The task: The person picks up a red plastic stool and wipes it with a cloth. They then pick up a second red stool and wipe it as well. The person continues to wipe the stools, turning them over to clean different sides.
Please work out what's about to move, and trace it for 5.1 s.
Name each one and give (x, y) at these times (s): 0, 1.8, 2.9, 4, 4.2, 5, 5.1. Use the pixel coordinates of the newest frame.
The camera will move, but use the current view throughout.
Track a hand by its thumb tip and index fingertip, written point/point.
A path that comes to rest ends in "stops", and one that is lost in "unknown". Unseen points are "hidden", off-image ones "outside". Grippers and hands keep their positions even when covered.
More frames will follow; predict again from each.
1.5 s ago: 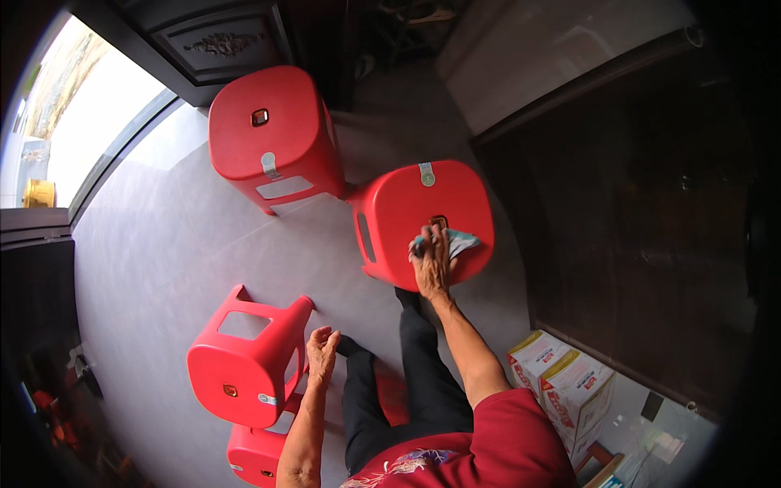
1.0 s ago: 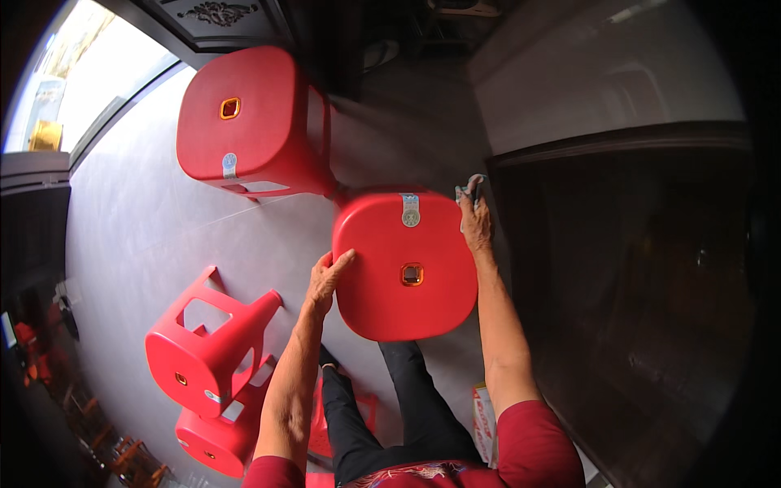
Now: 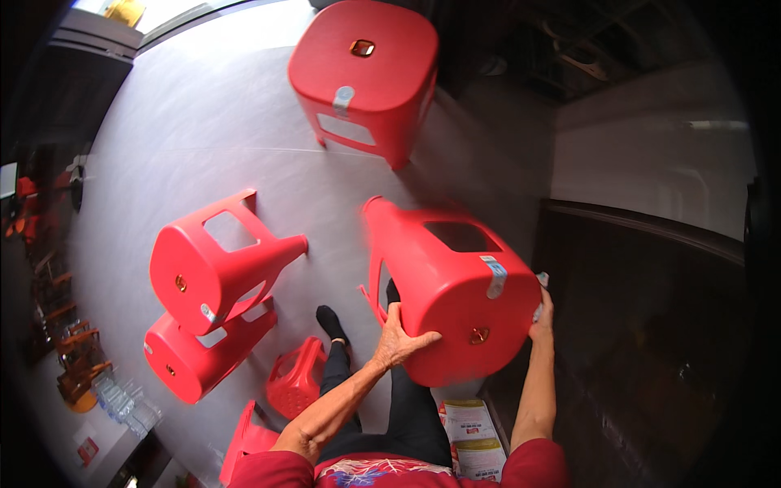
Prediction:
red plastic stool: (451, 293) (126, 305) (139, 323) (126, 326) (126, 328) (134, 311) (132, 317)
teal and white patterned cloth: (541, 293) (164, 241) (65, 183) (100, 338) (66, 300) (98, 337) (84, 324)
left hand: (439, 334)/(411, 307) (147, 383)/(159, 368) (137, 372)/(135, 364) (145, 357)/(146, 354) (144, 358)/(149, 355) (157, 348)/(150, 343) (152, 354)/(151, 348)
right hand: (541, 287)/(531, 282) (169, 253)/(165, 238) (72, 211)/(63, 182) (116, 352)/(111, 348) (81, 312)/(80, 309) (119, 358)/(109, 355) (104, 342)/(95, 341)

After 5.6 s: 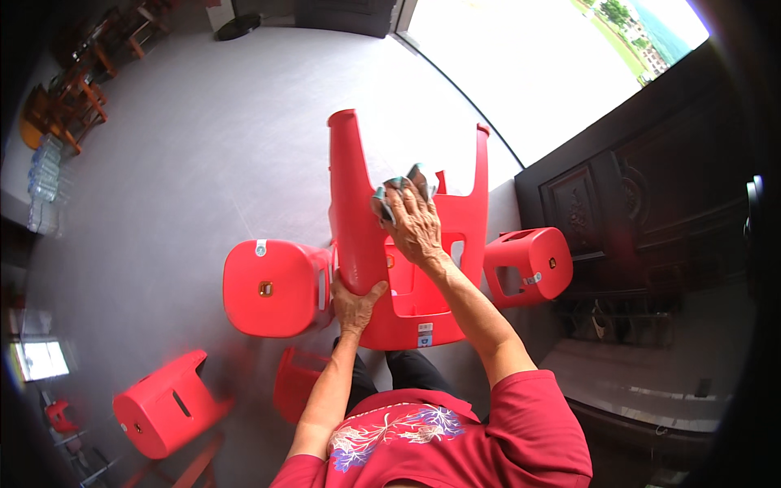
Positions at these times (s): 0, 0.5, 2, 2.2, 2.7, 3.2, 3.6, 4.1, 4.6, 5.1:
red plastic stool: (403, 250) (408, 262) (412, 252) (407, 252) (405, 259) (421, 250) (421, 239) (415, 247) (413, 241) (423, 234)
teal and white patterned cloth: (406, 192) (473, 137) (406, 321) (462, 305) (473, 149) (478, 181) (467, 242) (478, 211) (445, 175) (454, 259)
left hand: (386, 284)/(345, 267) (382, 288)/(341, 269) (345, 259)/(358, 265) (340, 265)/(337, 263) (367, 282)/(330, 259) (445, 303)/(431, 291) (425, 284)/(417, 302) (386, 290)/(383, 313) (384, 281)/(387, 303) (382, 269)/(394, 274)
right hand: (388, 220)/(391, 187) (455, 150)/(472, 131) (402, 344)/(397, 322) (449, 318)/(461, 295) (452, 162)/(470, 139) (456, 189)/(475, 170) (450, 263)/(466, 228) (477, 202)/(480, 207) (432, 185)/(449, 166) (446, 288)/(458, 255)

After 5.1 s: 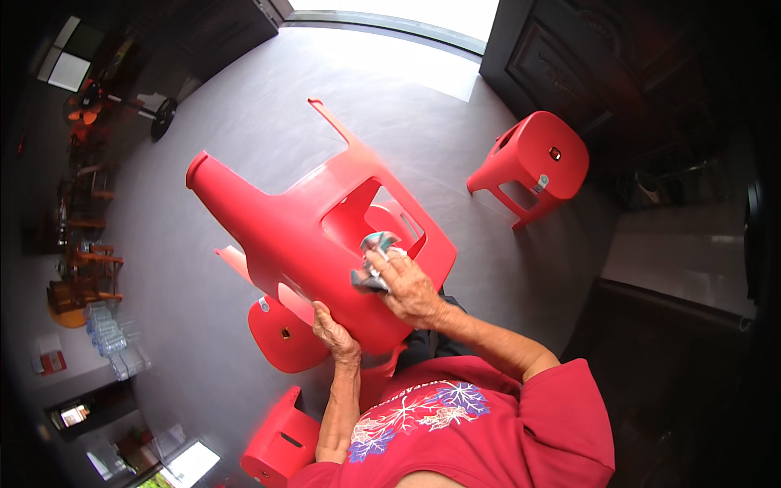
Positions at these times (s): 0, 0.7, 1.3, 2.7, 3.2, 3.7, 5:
red plastic stool: (342, 244) (344, 261) (351, 255) (352, 262) (353, 254) (347, 266) (355, 254)
teal and white patterned cloth: (376, 259) (411, 200) (411, 229) (355, 145) (450, 296) (363, 181) (444, 293)
left hand: (312, 306)/(332, 299) (309, 320)/(328, 321) (297, 310)/(310, 295) (324, 305)/(280, 294) (323, 299)/(280, 291) (327, 300)/(281, 290) (406, 279)/(399, 298)
right hand: (385, 291)/(376, 254) (397, 228)/(407, 194) (401, 254)/(402, 224) (343, 170)/(338, 144) (433, 320)/(439, 290) (353, 217)/(339, 187) (425, 318)/(436, 289)

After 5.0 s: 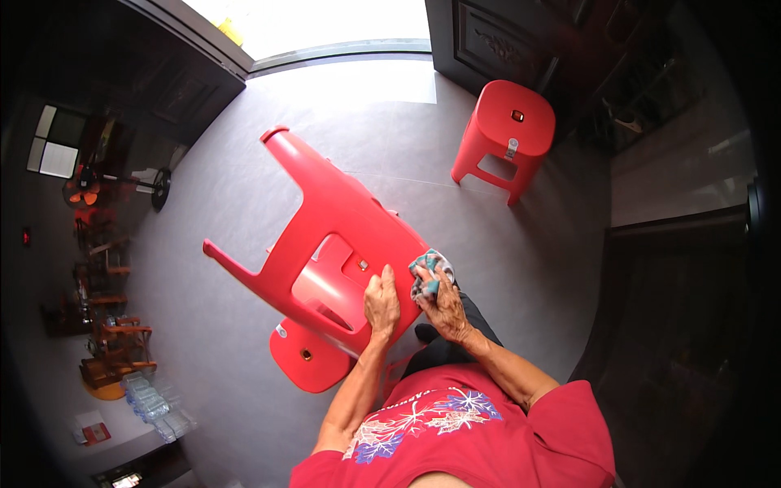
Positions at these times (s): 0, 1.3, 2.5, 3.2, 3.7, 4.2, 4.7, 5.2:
red plastic stool: (336, 256) (334, 288) (333, 282) (324, 282) (319, 289) (315, 276) (326, 201) (347, 142)
teal and white patterned cloth: (431, 273) (342, 170) (298, 215) (420, 236) (366, 253) (346, 259) (508, 142) (505, 136)
left hand: (387, 268)/(389, 290) (335, 350)/(329, 349) (338, 321)/(358, 323) (303, 297)/(302, 311) (261, 311)/(266, 297) (275, 283)/(282, 275) (298, 178)/(304, 183) (333, 116)/(335, 124)
right hand: (419, 302)/(422, 271) (333, 192)/(334, 178) (291, 251)/(282, 228) (404, 243)/(414, 230) (343, 280)/(348, 250) (337, 297)/(334, 262) (510, 156)/(509, 136) (507, 143)/(510, 130)

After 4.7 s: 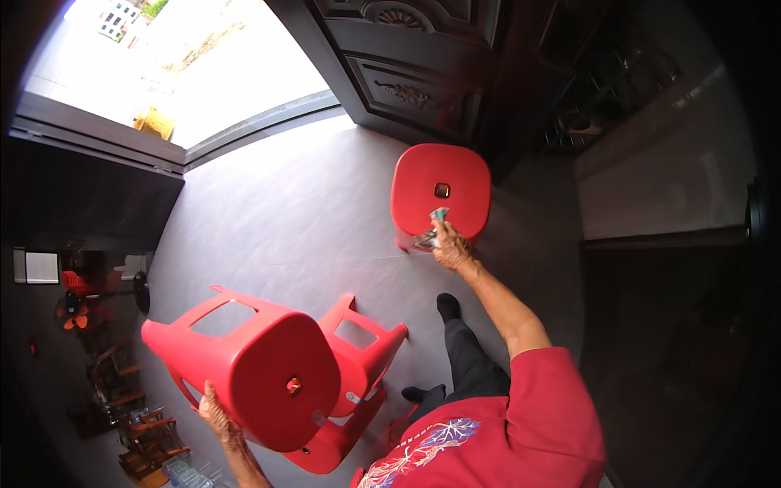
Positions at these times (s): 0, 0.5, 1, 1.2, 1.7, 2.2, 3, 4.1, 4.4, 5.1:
red plastic stool: (250, 366) (250, 298) (364, 252) (403, 239) (440, 245) (451, 217) (450, 203) stops
red plastic stool: (441, 195) (444, 199) (521, 270) (538, 286) (561, 284) (561, 284) (556, 306) (534, 331) (525, 333) (521, 333)
teal and white patterned cloth: (434, 228) (437, 206) (534, 288) (549, 309) (505, 276) (512, 228) (581, 317) (550, 330) (552, 326) (551, 313)
left hand: (208, 383)/(217, 378) (214, 306)/(222, 306) (318, 233)/(327, 239) (368, 213)/(376, 223) (408, 192)/(413, 206) (433, 178)/(419, 176) (400, 245)/(385, 237) (378, 429)/(377, 423) (407, 470)/(406, 467) (472, 471)/(470, 470)
right hand: (440, 245)/(434, 220) (440, 215)/(442, 194) (528, 281)/(540, 265) (546, 307)/(556, 290) (499, 263)/(499, 264) (503, 217)/(514, 226) (562, 309)/(584, 308) (539, 331)/(564, 309) (542, 326)/(565, 301) (537, 320)/(556, 288)

